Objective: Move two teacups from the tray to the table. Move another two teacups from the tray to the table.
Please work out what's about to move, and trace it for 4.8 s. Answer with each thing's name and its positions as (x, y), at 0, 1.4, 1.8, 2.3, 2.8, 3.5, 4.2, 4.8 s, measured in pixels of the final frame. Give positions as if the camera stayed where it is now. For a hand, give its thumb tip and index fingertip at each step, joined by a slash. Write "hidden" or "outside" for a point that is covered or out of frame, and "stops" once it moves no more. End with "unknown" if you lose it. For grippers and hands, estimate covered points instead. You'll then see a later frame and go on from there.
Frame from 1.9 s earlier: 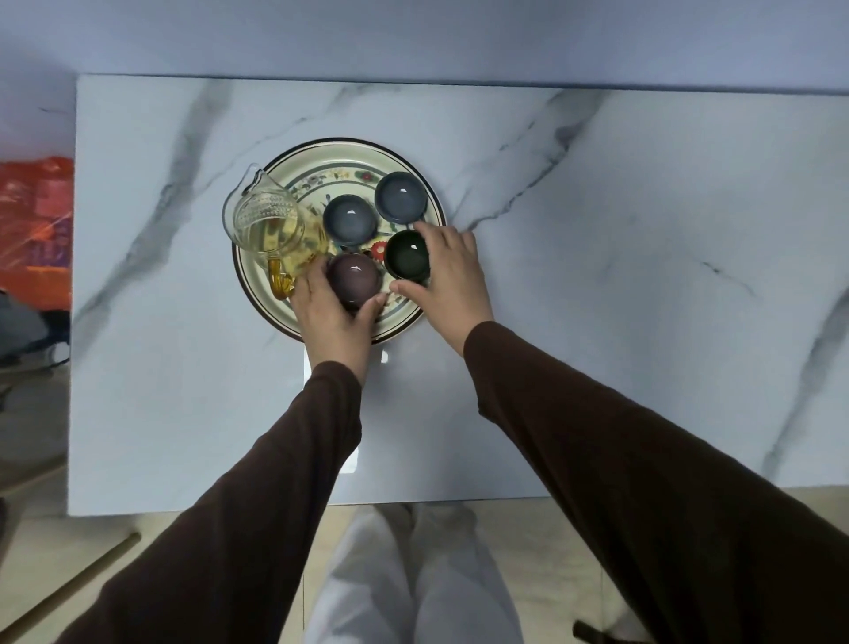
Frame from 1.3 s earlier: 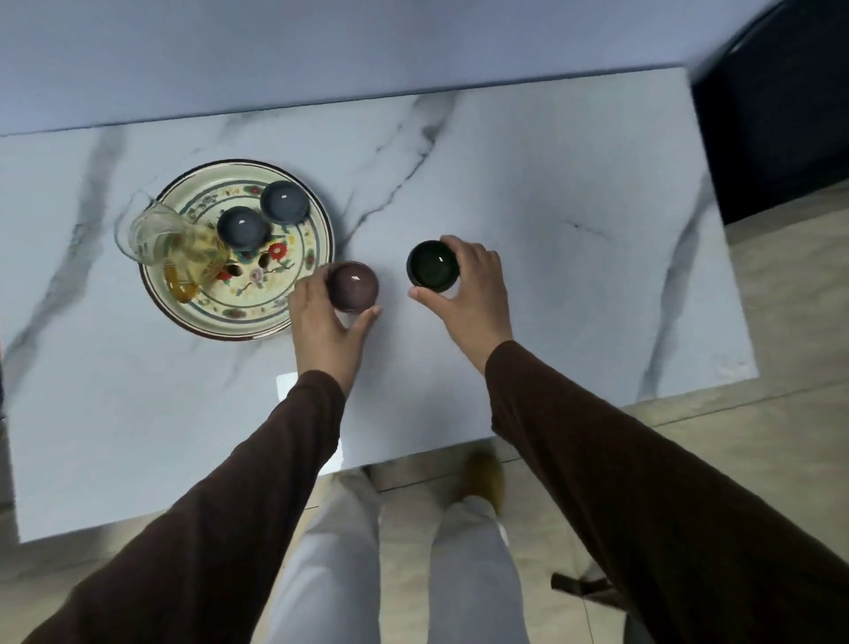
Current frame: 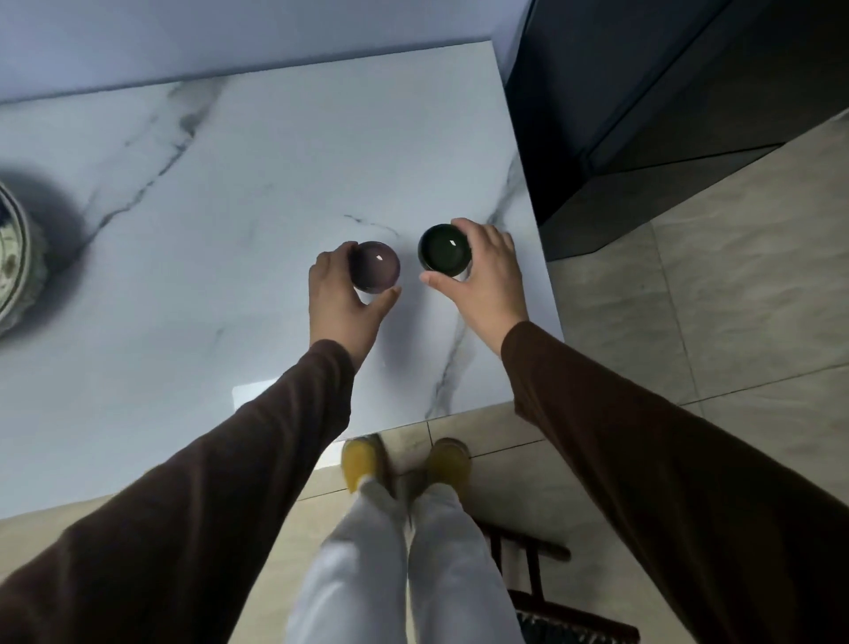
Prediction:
mauve-brown teacup: (374, 267) (399, 218) stops
dark green teacup: (444, 250) (452, 201) stops
left hand: (397, 287)/(361, 250) (412, 236)/(386, 199) (379, 256)/(350, 213) (152, 345)/(130, 292) outside outside outside outside
right hand: (424, 271)/(456, 225) (438, 220)/(462, 178) (442, 224)/(455, 184) (241, 318)/(248, 272) (31, 319)/(45, 275) outside outside outside

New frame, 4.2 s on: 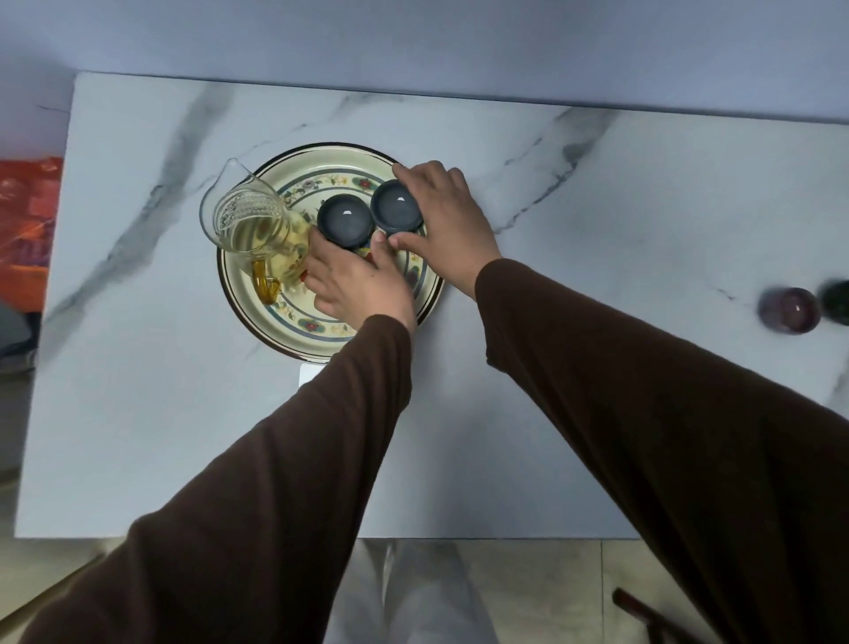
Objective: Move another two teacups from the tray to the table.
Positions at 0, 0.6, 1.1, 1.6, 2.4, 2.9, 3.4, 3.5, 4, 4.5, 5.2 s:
blue-grey teacup: (345, 222) (350, 216) (428, 235) (694, 369) (834, 410) (821, 386) (805, 376) (802, 377) stops
blue-grey teacup: (397, 207) (439, 210) (527, 241) (804, 400) outside outside outside stops
left hand: (373, 232)/(309, 229) (380, 219)/(313, 218) (449, 256)/(395, 218) (705, 397)/(662, 338) (839, 438)/(804, 383) (833, 410)/(795, 366) (817, 400)/(782, 356) (814, 401)/(780, 357) (809, 412)/(782, 364) (653, 453)/(641, 400) (346, 445)/(337, 396)
right hand: (393, 240)/(401, 171) (417, 242)/(445, 188) (492, 267)/(538, 216) (760, 417)/(812, 369) outside outside (843, 380)/outside (843, 383)/outside outside (772, 461)/(782, 417) (447, 429)/(454, 384)

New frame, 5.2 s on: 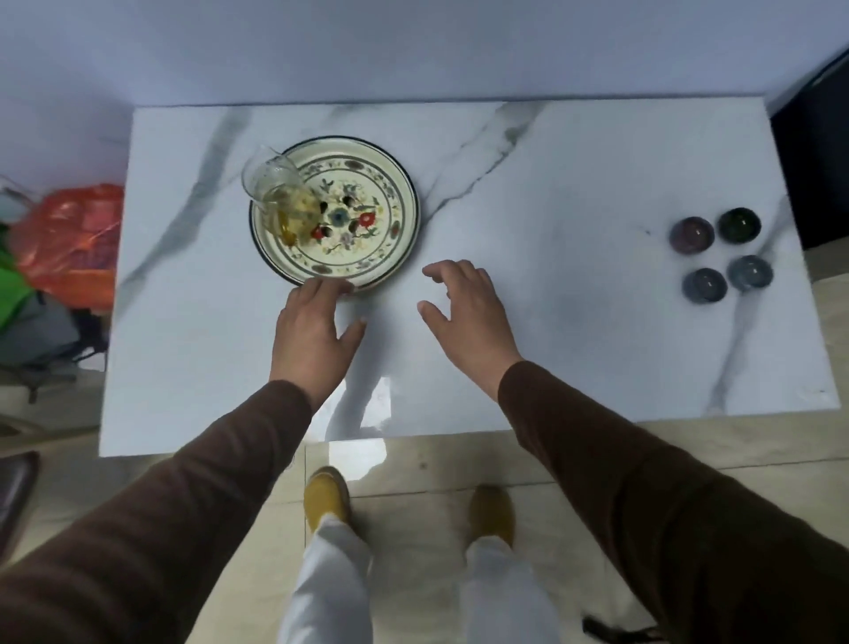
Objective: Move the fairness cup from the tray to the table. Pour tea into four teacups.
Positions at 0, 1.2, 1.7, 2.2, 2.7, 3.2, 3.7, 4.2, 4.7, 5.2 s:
glass fairness cup with amber handle: (283, 195) (287, 198) (419, 241) (667, 347) (800, 336) (822, 283) (835, 239) (802, 218) (781, 209) (786, 222)
left hand: (357, 325)/(348, 293) (260, 257)/(253, 231) (375, 284)/(368, 246) (597, 374)/(590, 331) (705, 346)/(696, 315) (737, 309)/(722, 275) (743, 281)/(721, 251) (730, 246)/(706, 215) (709, 255)/(692, 214) (703, 257)/(682, 220)
right hand: (425, 304)/(428, 277) (292, 224)/(284, 232) (436, 274)/(428, 294) (711, 389)/(691, 411) (840, 369)/(828, 390) outside outside outside (842, 203)/(833, 215) (837, 215)/(834, 231)

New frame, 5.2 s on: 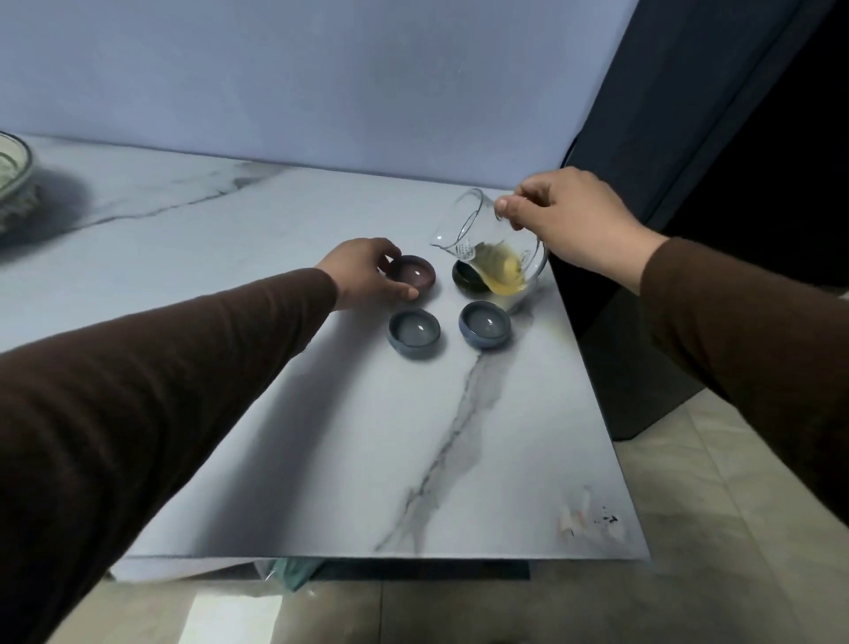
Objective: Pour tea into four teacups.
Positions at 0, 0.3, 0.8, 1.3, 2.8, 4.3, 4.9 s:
glass fairness cup with amber handle: (490, 243) (494, 252) (481, 241) (473, 234) (469, 219) (488, 296) (480, 280)
left hand: (415, 294)/(399, 257) (414, 294)/(399, 261) (413, 293)/(400, 261) (412, 291)/(401, 259) (413, 290)/(399, 257) (420, 352)/(408, 311) (419, 351)/(406, 314)
right hand: (496, 196)/(514, 227) (494, 198)/(521, 228) (466, 198)/(492, 216) (449, 195)/(487, 210) (436, 179)/(480, 189) (465, 244)/(502, 265) (440, 240)/(489, 247)

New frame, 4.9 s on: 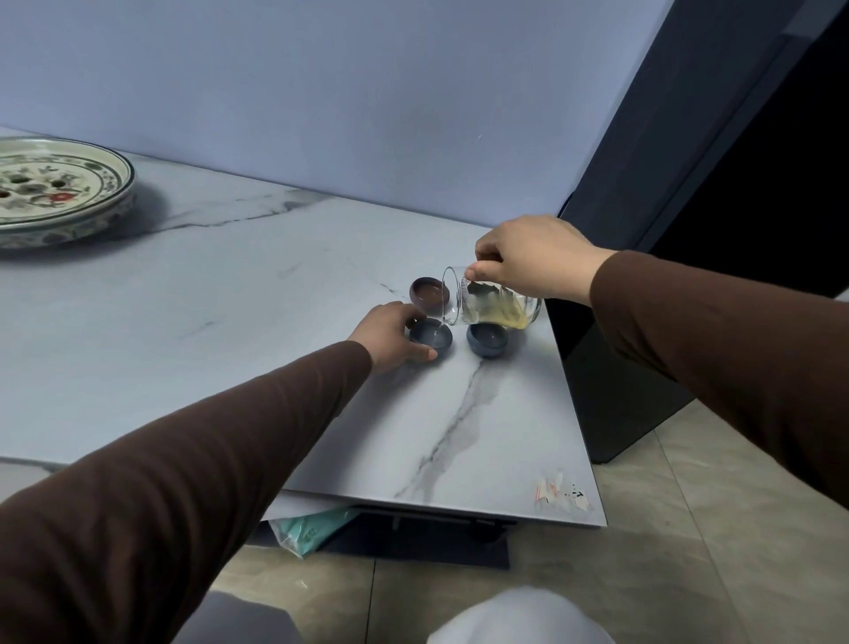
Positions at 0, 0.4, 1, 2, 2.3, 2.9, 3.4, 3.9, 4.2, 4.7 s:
glass fairness cup with amber handle: (491, 297) (493, 289) (491, 284) (552, 270) (551, 270) (542, 263) (531, 255) (527, 250) (533, 252) (561, 274)
left hand: (435, 353)/(425, 323) (435, 353)/(425, 323) (435, 353)/(424, 322) (484, 296)/(478, 260) (482, 307)/(479, 274) (482, 310)/(477, 291) (483, 310)/(480, 291) (483, 310)/(474, 295) (484, 309)/(478, 291) (500, 289)/(492, 251)
right hand: (464, 266)/(500, 274) (461, 260)/(495, 264) (459, 252)/(498, 257) (562, 230)/(578, 262) (548, 237)/(567, 259) (523, 240)/(548, 249) (511, 233)/(535, 236) (506, 227)/(531, 230) (514, 228)/(542, 234) (585, 238)/(587, 267)

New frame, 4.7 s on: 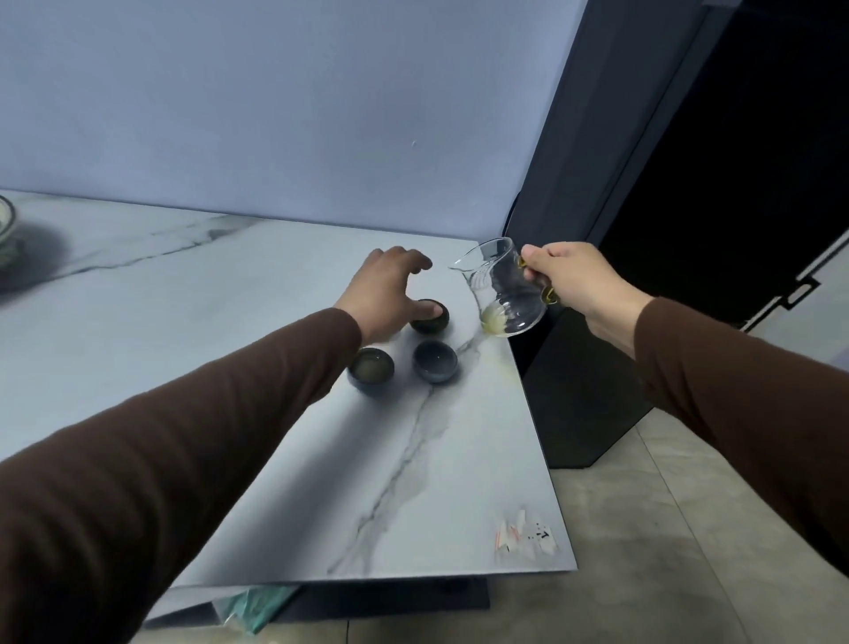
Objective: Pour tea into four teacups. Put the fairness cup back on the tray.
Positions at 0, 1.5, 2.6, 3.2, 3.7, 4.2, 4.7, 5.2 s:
glass fairness cup with amber handle: (501, 287) (478, 321) (463, 314) (463, 319) (508, 338) (466, 359) (311, 263) (251, 224)
left hand: (438, 309)/(427, 267) (446, 383)/(424, 346) (446, 383)/(422, 347) (446, 383)/(420, 353) (448, 386)/(424, 343) (390, 398)/(378, 365) (265, 316)/(262, 289) (207, 286)/(204, 267)
right hand: (523, 245)/(528, 276) (459, 296)/(492, 299) (444, 289)/(482, 286) (440, 298)/(480, 295) (504, 297)/(524, 323) (497, 303)/(500, 355) (346, 232)/(342, 266) (292, 215)/(285, 238)

